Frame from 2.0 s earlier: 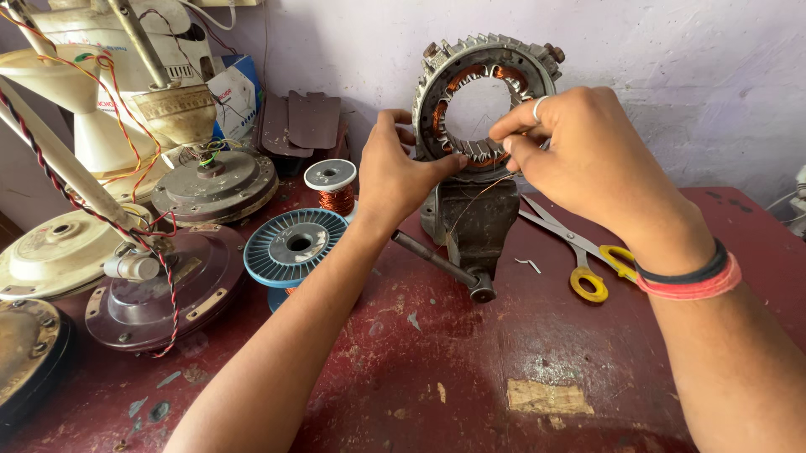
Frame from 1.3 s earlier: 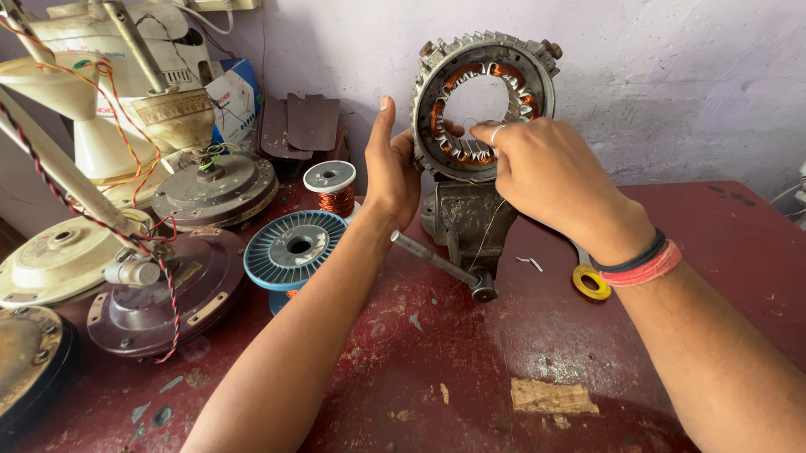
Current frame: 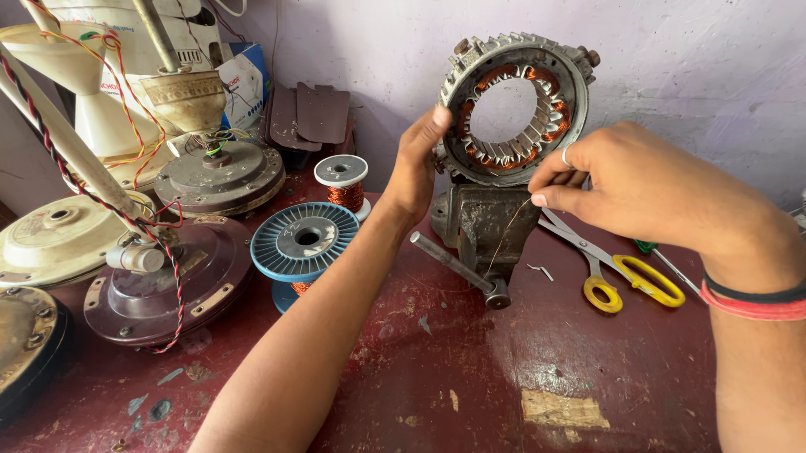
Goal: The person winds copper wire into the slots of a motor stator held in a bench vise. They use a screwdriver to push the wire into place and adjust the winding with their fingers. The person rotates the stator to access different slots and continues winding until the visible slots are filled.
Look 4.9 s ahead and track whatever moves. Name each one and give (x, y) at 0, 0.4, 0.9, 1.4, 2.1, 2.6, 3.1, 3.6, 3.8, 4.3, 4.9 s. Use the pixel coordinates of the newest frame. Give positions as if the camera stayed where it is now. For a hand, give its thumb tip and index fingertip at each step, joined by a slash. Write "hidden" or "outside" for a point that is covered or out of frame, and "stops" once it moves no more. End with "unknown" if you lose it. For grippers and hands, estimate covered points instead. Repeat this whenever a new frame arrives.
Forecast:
thin loose copper wire strand: (508, 228) (507, 232) (511, 252) (484, 314) (464, 354) (507, 255) stops
left hand: (443, 112)/(453, 101) (491, 166)/(466, 119) (490, 166)/(468, 122) (492, 171)/(454, 100) (486, 168)/(455, 109) (493, 171)/(467, 118) (494, 162)/(472, 127) (495, 169)/(468, 122) (495, 171)/(472, 126) (495, 169)/(469, 125) (494, 167)/(475, 128)
right hand: (536, 200)/(532, 184) (544, 207)/(533, 189) (546, 231)/(549, 227) (555, 275)/(584, 289) (538, 340)/(563, 343) (667, 54)/(678, 48) (516, 159)/(518, 118) (510, 168)/(509, 146) (510, 168)/(513, 142) (515, 167)/(516, 143) (534, 187)/(521, 177)

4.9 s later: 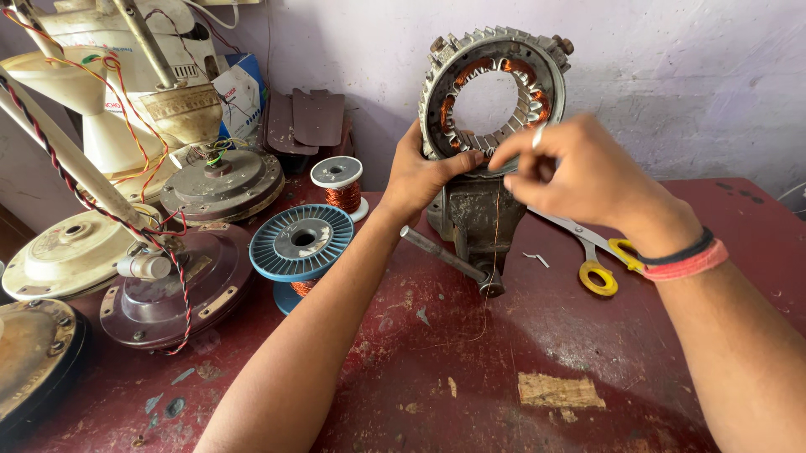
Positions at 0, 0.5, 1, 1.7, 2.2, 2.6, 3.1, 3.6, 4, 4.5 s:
thin loose copper wire strand: (496, 239) (478, 243) (437, 318) (494, 234) (437, 309) (513, 214) (511, 219) (510, 234) (457, 322) (499, 218)
left hand: (479, 159)/(460, 122) (478, 159)/(458, 128) (479, 159)/(459, 130) (479, 157)/(459, 130) (480, 156)/(460, 127) (466, 143)/(460, 124) (475, 153)/(454, 124) (428, 142)/(402, 107) (467, 204)/(504, 168) (463, 192)/(474, 160)
right hand: (515, 175)/(502, 167) (505, 190)/(501, 184) (443, 411)/(440, 404) (509, 192)/(504, 189) (416, 445)/(441, 430) (521, 198)/(496, 177) (524, 210)/(489, 182) (523, 207)/(512, 195) (513, 267)/(505, 260) (514, 170)/(510, 155)

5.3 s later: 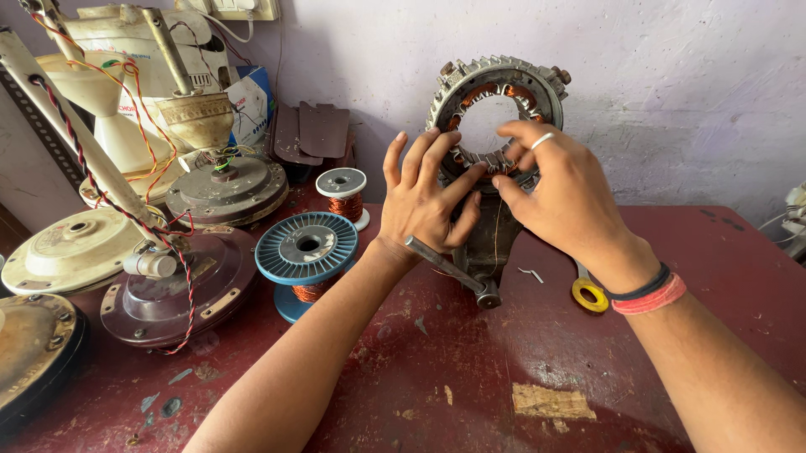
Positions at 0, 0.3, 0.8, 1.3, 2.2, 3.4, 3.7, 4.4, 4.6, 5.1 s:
thin loose copper wire strand: (496, 233) (495, 235) (481, 244) (486, 227) (505, 173) (485, 187) (483, 185) (488, 191) (485, 182) (484, 183)
left hand: (476, 197)/(481, 167) (476, 198)/(481, 167) (476, 184)/(481, 164) (474, 179)/(464, 155) (413, 105)/(476, 137) (428, 153)/(467, 143) (463, 180)/(461, 146) (484, 180)/(455, 119) (486, 180)/(446, 97) (488, 182)/(439, 88)
right hand: (494, 179)/(499, 137) (497, 208)/(514, 207) (484, 219)/(501, 213) (495, 194)/(501, 200) (522, 167)/(518, 160) (493, 193)/(490, 182) (493, 194)/(489, 183) (505, 177)/(503, 164) (503, 165)/(503, 160) (502, 167)/(499, 161)

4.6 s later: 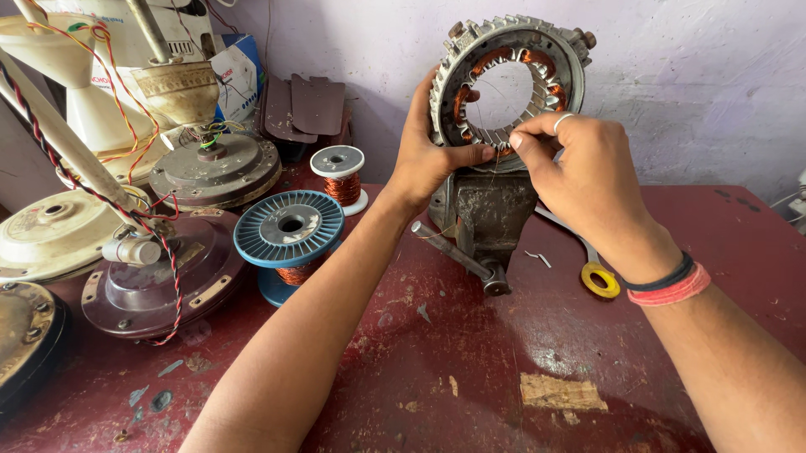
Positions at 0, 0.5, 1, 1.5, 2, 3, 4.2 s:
thin loose copper wire strand: (495, 157) (494, 158) (495, 160) (497, 166) (509, 166) (493, 180) (497, 183)
left hand: (495, 155)/(452, 62) (497, 158)/(444, 51) (492, 158)/(468, 90) (489, 157)/(468, 99) (487, 155)/(472, 105) (486, 156)/(474, 110) (419, 86)/(484, 125)
right hand: (516, 138)/(515, 133) (514, 141)/(511, 134) (513, 142)/(509, 133) (510, 147)/(505, 139) (529, 146)/(525, 136) (516, 152)/(516, 146) (517, 151)/(519, 155)

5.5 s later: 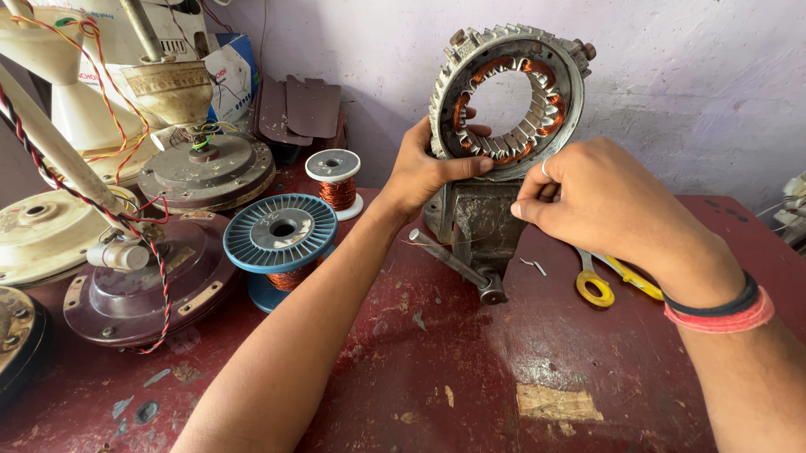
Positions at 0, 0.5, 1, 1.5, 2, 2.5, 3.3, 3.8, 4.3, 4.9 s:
thin loose copper wire strand: (485, 229) (505, 228) (505, 228) (505, 228) (505, 228) hidden hidden (512, 233) (503, 255) hidden
left hand: (489, 166)/(474, 113) (489, 164)/(472, 126) (492, 153)/(475, 120) (511, 133)/(483, 83) (518, 118)/(492, 68) (514, 133)/(487, 98) (506, 149)/(486, 103) (504, 152)/(481, 111) stops
right hand: (514, 209)/(525, 204) (553, 181)/(544, 169) (528, 147)/(514, 120) (530, 134)/(544, 76) (543, 100)/(539, 61) (530, 136)/(529, 99) (528, 147)/(529, 113) (552, 160)/(558, 178) (535, 236)/(535, 240) (568, 125)/(619, 85)

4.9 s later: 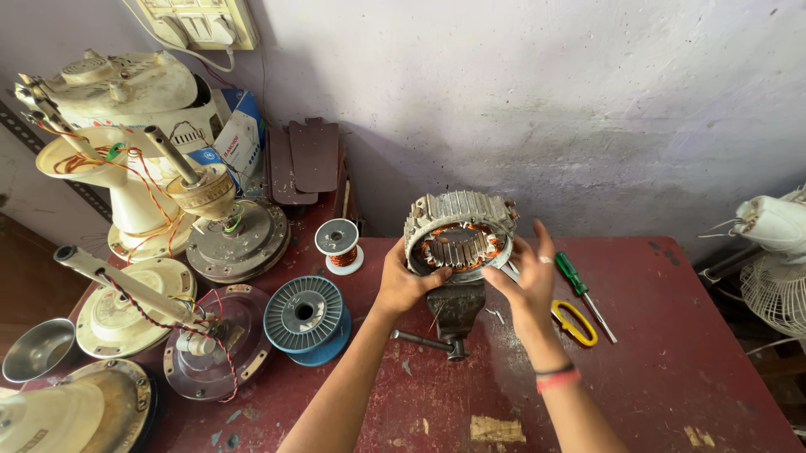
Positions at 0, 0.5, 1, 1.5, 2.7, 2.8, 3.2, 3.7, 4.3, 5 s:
blue spool of copper wire: (307, 320) (307, 320) (307, 320) (309, 318) (334, 373) (341, 371) (379, 361) (316, 277) (236, 279) (361, 258)
left hand: (449, 274)/(438, 235) (448, 275)/(439, 238) (440, 273)/(407, 218) (331, 347)/(318, 314) (322, 356)/(323, 314) (330, 359)/(335, 313) (375, 351)/(379, 297) (262, 267)/(287, 259) (194, 297)/(181, 264) (336, 312)/(282, 237)
right hand: (485, 272)/(532, 223) (462, 273)/(468, 237) (483, 274)/(495, 226) (502, 348)/(505, 339) (459, 374)/(457, 370) (433, 387)/(438, 360) (434, 351)/(445, 302) (616, 316)/(585, 354) (539, 436)/(522, 400) (397, 337)/(391, 329)

